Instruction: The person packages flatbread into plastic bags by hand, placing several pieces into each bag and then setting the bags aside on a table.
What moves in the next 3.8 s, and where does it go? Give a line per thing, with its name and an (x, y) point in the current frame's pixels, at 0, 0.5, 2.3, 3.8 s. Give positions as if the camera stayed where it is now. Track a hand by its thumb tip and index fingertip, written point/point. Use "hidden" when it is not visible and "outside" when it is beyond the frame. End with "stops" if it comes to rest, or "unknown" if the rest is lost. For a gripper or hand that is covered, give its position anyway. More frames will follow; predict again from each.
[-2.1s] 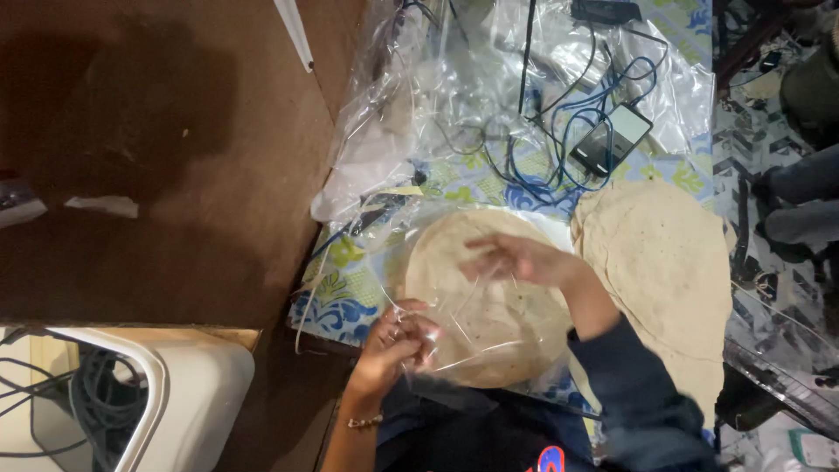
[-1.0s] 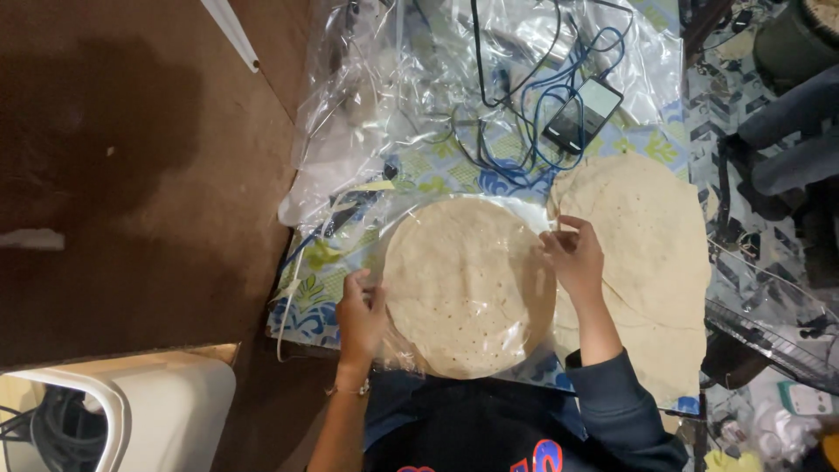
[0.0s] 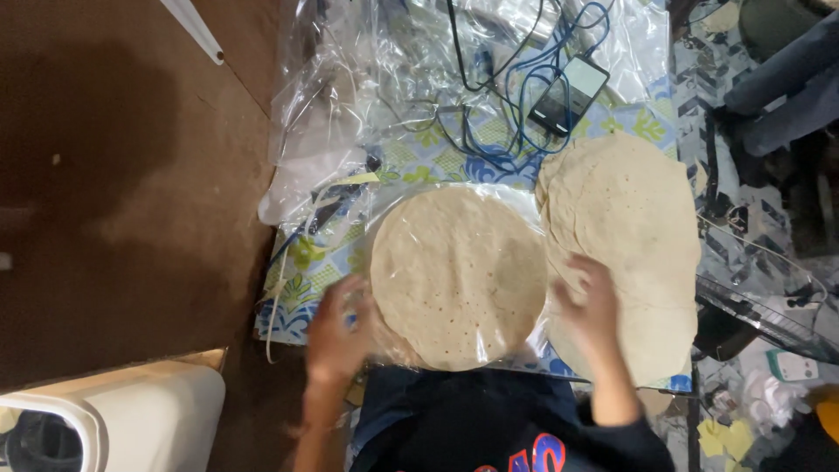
round flatbread: (619, 220) (619, 220) hidden (449, 282)
left hand: (373, 303)/(358, 276) (392, 296)/(365, 267) (501, 417)/(465, 325) (357, 311)/(347, 303)
right hand: (554, 281)/(572, 262) (525, 262)/(552, 230) unknown

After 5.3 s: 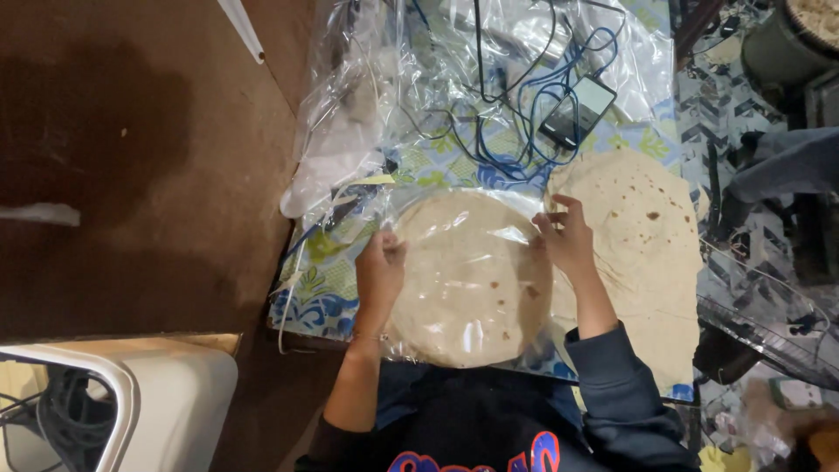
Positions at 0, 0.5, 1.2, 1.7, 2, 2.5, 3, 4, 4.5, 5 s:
round flatbread with brown spots: (625, 231) (625, 231) (625, 231) (672, 245) (616, 257) (490, 284) (472, 276) stops
left hand: (409, 241)/(396, 238) (390, 263)/(371, 241) (378, 357)/(353, 312) (329, 331)/(320, 311) (374, 323)/(366, 297) (432, 304)/(422, 286) (405, 286)/(394, 271) (397, 266)/(387, 240) (406, 150)/(411, 145) (470, 281)/(487, 269)
right hand: (540, 218)/(557, 200) (550, 286)/(557, 267) (567, 250)/(590, 231) (704, 249)/(705, 248) unknown

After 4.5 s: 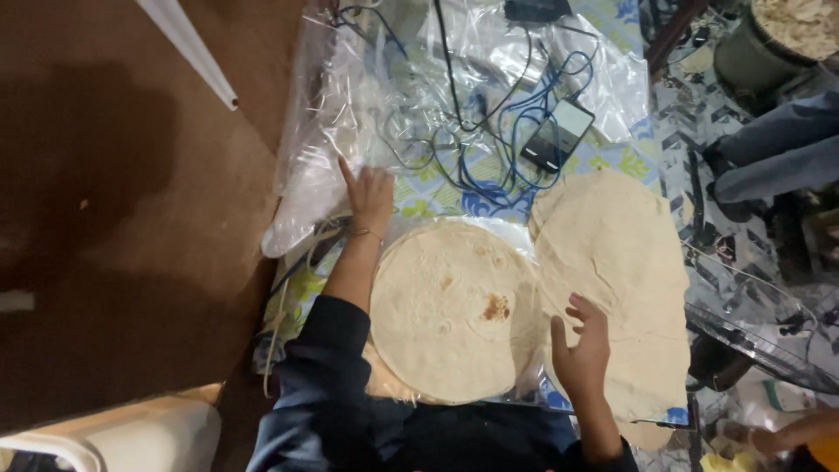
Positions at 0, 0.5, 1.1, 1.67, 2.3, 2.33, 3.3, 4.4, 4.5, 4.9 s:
clear plastic sheet: hidden (447, 249) (459, 324) (458, 318) (452, 316) (452, 316) (459, 314) (459, 314) (459, 314) hidden
round flatbread: (611, 254) (611, 254) (611, 254) (611, 254) (611, 254) (611, 254) (611, 254) hidden hidden (463, 316)
left hand: (387, 182)/(391, 176) (457, 321)/(474, 307) (427, 338)/(435, 335) (383, 323)/(353, 303) (392, 368)/(381, 355) (391, 368)/(381, 354) (405, 401)/(371, 360) (470, 423)/(450, 377) outside/(484, 393) (397, 315)/(387, 307)
right hand: (554, 319)/(572, 299) (535, 326)/(525, 296) (505, 372)/(513, 353) (544, 328)/(541, 322) (513, 251)/(516, 245) (519, 259)/(520, 246) (559, 305)/(579, 290) unknown

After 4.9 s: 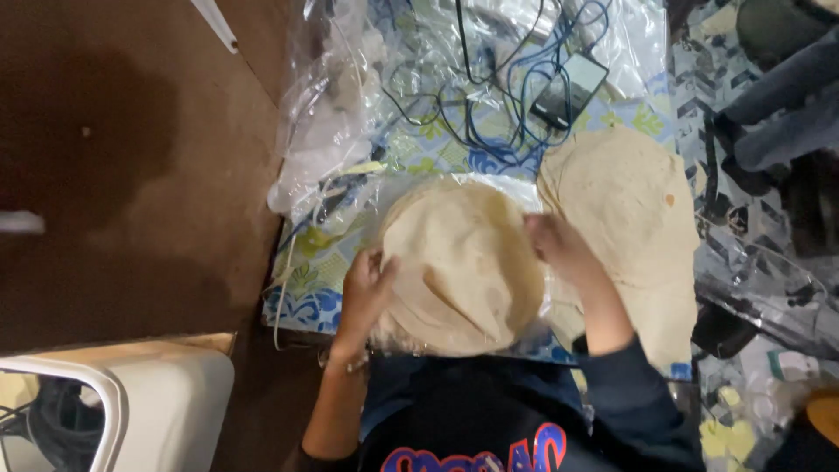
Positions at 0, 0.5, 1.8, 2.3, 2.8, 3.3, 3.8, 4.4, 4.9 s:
clear plastic sheet: hidden hidden (336, 21) (278, 70) (433, 218) (369, 209) (360, 219) (426, 232) (543, 309)
left hand: (398, 264)/(388, 257) (395, 288)/(379, 267) (293, 49)/(299, 27) (213, 67)/(169, 7) (374, 213)/(365, 200) (314, 243)/(284, 224) (296, 253)/(265, 228) (404, 247)/(365, 204) (406, 270)/(419, 256)
right hand: (533, 228)/(529, 223) (532, 262)/(543, 254) (560, 259)/(560, 249) (522, 283)/(518, 271) (481, 293)/(478, 270) (403, 220)/(390, 193) (417, 188)/(421, 163) (478, 197)/(481, 192) (566, 231)/(555, 234)

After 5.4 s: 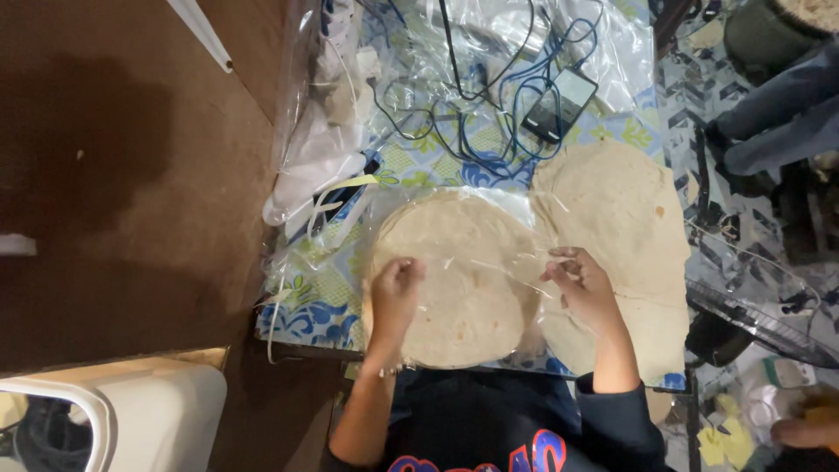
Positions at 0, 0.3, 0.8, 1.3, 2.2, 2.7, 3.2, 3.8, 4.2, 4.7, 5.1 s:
clear plastic sheet: (469, 262) (465, 272) (454, 275) (458, 276) (453, 276) stops
left hand: (424, 267)/(422, 266) (382, 243)/(382, 242) (376, 211)/(370, 210) (388, 271)/(371, 252) (381, 231)/(372, 217) (379, 205)/(374, 202) (419, 271)/(396, 240) (353, 273)/(349, 264) (351, 276)/(348, 267) stops
right hand: (557, 262)/(552, 255) (571, 265)/(555, 265) (529, 268)/(531, 280) (532, 280)/(538, 283) (518, 222)/(532, 209) (523, 198)/(530, 194) (460, 250)/(474, 216) (549, 187)/(572, 178) (560, 190)/(583, 177) (567, 192)/(580, 181) (551, 196)/(575, 183)

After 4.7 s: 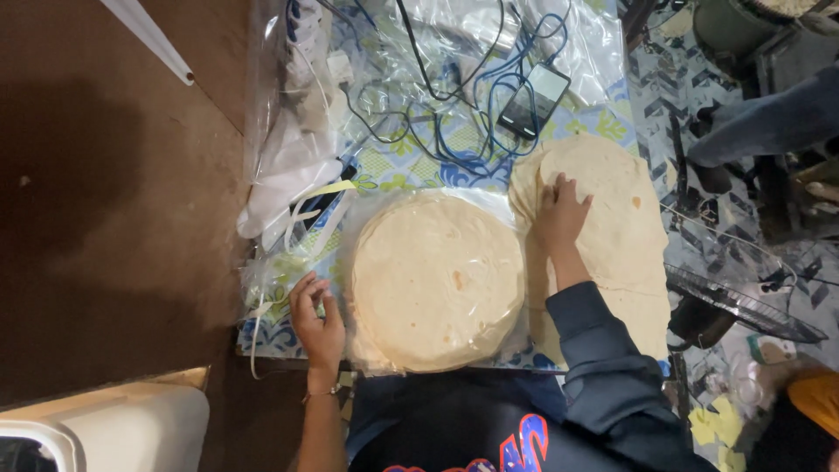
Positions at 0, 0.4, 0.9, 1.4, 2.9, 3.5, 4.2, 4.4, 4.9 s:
round flatbread: (590, 214) (590, 214) (590, 214) (595, 220) (737, 369) (732, 268) (603, 272) stops
round flatbread with brown spots: hidden hidden hidden hidden (650, 311) (312, 327) (483, 405) (474, 378) (443, 277)
left hand: (327, 290)/(324, 283) (328, 291)/(325, 284) (327, 292)/(326, 286) (326, 293)/(325, 286) (563, 255)/(571, 246) (308, 384)/(300, 310) outside/(443, 439) (378, 405)/(371, 364) (378, 266)/(362, 263)
right hand: (546, 187)/(559, 176) (531, 193)/(553, 178) (551, 186)/(558, 179) (568, 186)/(567, 189) outside/(820, 378) (654, 243)/(648, 230) (514, 391)/(496, 341) (547, 357)/(547, 312) (501, 268)/(516, 248)

